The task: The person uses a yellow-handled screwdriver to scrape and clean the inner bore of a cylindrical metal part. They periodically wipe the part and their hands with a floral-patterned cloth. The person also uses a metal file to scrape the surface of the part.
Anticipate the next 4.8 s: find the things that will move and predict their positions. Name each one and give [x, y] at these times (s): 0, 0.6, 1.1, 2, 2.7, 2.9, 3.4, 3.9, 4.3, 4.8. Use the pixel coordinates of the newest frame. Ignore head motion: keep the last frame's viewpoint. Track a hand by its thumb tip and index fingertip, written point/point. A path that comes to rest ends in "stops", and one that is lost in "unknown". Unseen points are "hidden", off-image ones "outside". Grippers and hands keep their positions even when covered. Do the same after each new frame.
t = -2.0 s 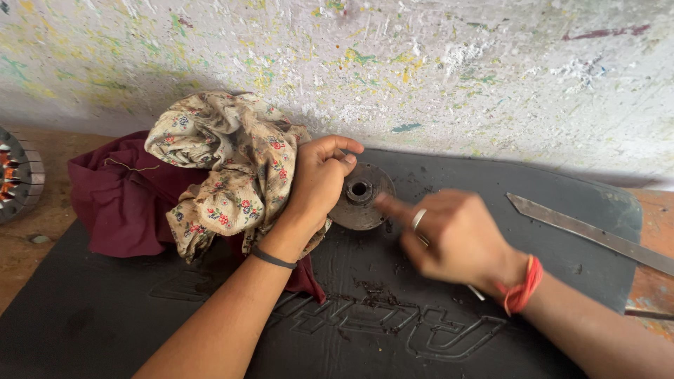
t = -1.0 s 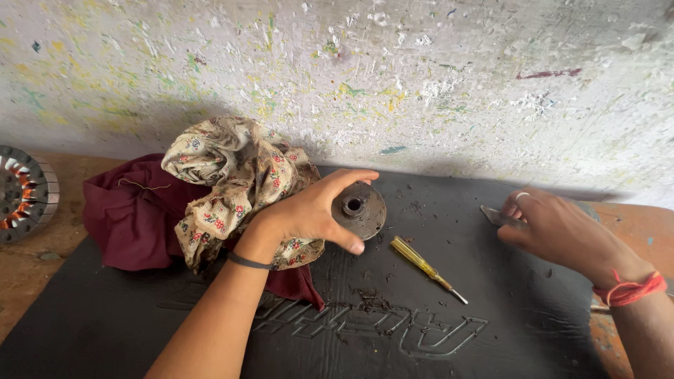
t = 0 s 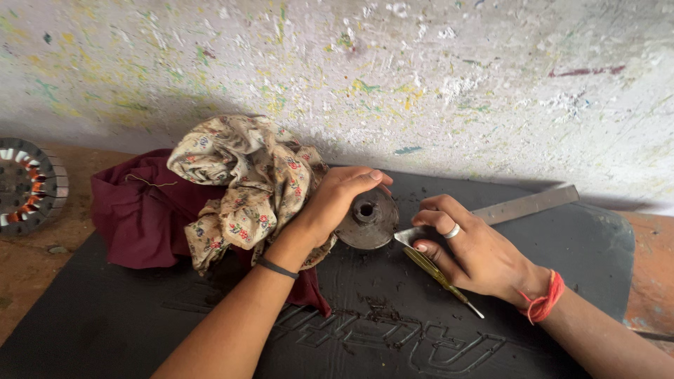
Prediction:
long flat metal file: [493, 214] [515, 266] [470, 246] [399, 214] [581, 307] [544, 306] [560, 293] [555, 284] [540, 296] [537, 293]
left hand: [376, 177]/[389, 187] [375, 188]/[381, 184] [375, 190]/[382, 184] [375, 190]/[384, 186] [379, 194]/[387, 191] [379, 194]/[386, 191] [386, 199]/[392, 194] [386, 203]/[393, 197] [387, 201]/[393, 195] [383, 194]/[390, 191]
right hand: [419, 249]/[417, 220] [408, 270]/[393, 237] [396, 259]/[383, 225] [410, 252]/[394, 223] [412, 258]/[396, 227] [418, 264]/[392, 228] [421, 268]/[391, 229] [411, 253]/[392, 219] [430, 264]/[399, 234] [429, 259]/[405, 233]

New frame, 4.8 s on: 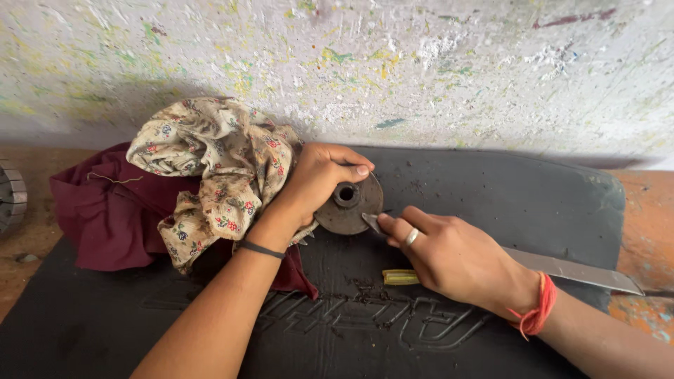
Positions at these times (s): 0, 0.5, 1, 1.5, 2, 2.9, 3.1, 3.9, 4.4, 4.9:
round metal disc with central bore: [349, 203] [338, 205] [335, 207] [335, 205] [339, 203] [336, 206] [339, 206] [341, 205] [339, 212] [335, 207]
long flat metal file: [518, 258] [518, 233] [488, 220] [482, 226] [490, 236] [488, 254] [490, 254] [489, 250] [487, 244] [487, 236]
left hand: [362, 167]/[369, 163] [338, 160]/[345, 157] [351, 173]/[364, 170] [348, 171]/[362, 166] [345, 168]/[359, 162] [344, 167]/[356, 162] [343, 166]/[356, 159] [341, 163]/[355, 155] [346, 169]/[362, 164] [346, 168]/[361, 163]
right hand: [412, 231]/[386, 207] [422, 213]/[409, 196] [378, 197]/[378, 185] [375, 207]/[372, 202] [376, 206]/[371, 204] [371, 211]/[368, 207] [364, 211]/[372, 205] [365, 205]/[362, 196] [368, 213]/[367, 202] [368, 210]/[371, 201]

